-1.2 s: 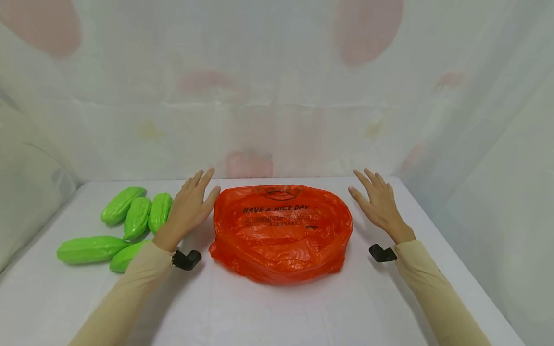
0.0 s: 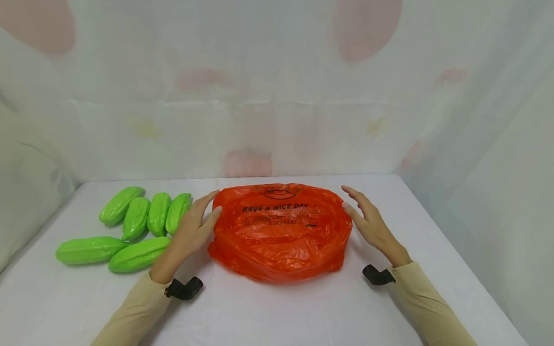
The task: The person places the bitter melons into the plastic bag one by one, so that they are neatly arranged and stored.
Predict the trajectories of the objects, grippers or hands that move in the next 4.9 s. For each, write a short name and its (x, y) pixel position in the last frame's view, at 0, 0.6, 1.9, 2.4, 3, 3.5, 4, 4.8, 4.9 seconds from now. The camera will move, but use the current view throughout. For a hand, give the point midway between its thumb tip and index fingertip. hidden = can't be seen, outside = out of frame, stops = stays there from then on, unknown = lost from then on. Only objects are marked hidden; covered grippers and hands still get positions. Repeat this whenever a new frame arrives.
left hand: (213, 199) (221, 213) (215, 212) (216, 210) (203, 206) (194, 208) (187, 209) (171, 224) (170, 225)
right hand: (337, 196) (327, 214) stops

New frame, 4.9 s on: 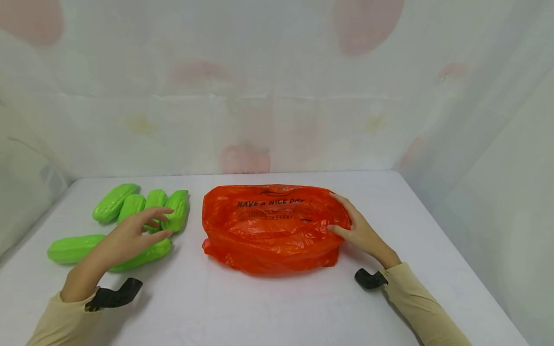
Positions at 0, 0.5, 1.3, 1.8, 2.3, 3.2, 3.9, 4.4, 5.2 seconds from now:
green bitter melon: (140, 254) (140, 254) (140, 256) (150, 254) (159, 250) (179, 234) (203, 220) (225, 210) (251, 205)
left hand: (165, 224) (162, 237) (150, 251) (156, 243) (161, 234) (174, 218) (197, 203) (219, 195) (247, 190)

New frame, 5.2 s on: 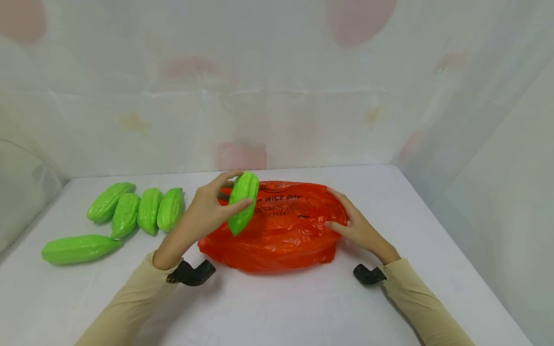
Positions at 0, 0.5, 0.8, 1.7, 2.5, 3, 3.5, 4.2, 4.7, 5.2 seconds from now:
green bitter melon: (242, 203) (261, 205) (274, 209) (299, 218) (309, 221) (313, 222) (313, 220) (308, 221) stops
left hand: (241, 187) (261, 192) (273, 195) (299, 207) (305, 206) (306, 221) (303, 221) (298, 220) (295, 218) (290, 216)

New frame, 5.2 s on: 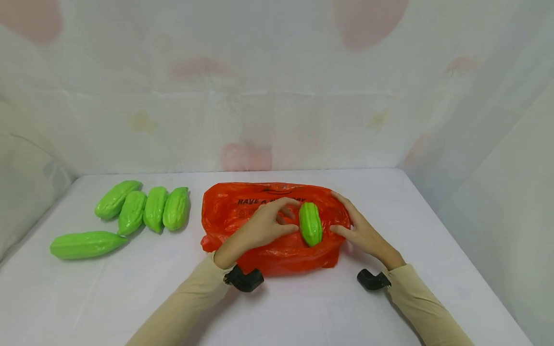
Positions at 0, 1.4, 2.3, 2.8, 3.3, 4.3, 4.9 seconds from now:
left hand: (294, 218) (257, 203) (219, 182) (200, 177) (187, 180) (177, 196) (181, 201)

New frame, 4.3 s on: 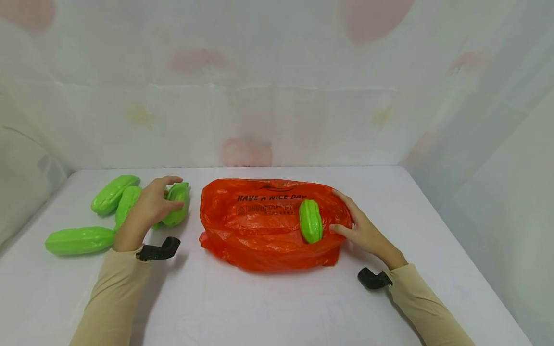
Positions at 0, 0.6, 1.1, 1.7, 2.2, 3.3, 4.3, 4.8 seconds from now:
green bitter melon: (176, 205) (183, 204) (184, 206) (186, 207) (186, 200) (191, 189) (227, 195) (244, 204)
left hand: (175, 192) (180, 197) (185, 203) (189, 203) (189, 196) (193, 182) (226, 189) (243, 200)

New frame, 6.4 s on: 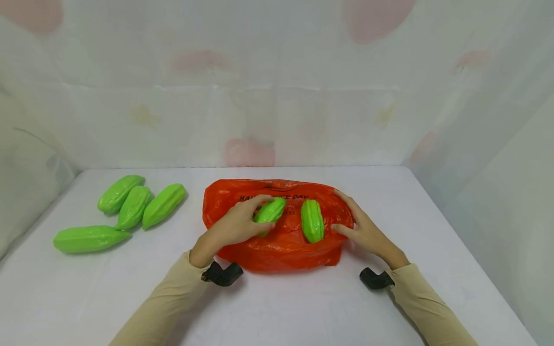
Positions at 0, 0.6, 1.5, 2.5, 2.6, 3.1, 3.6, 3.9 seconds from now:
green bitter melon: (269, 214) (287, 216) (295, 222) (300, 221) (300, 221) (296, 221) stops
left hand: (268, 212) (285, 210) (285, 220) (289, 224) (289, 223) (284, 219) (283, 216) (280, 210)

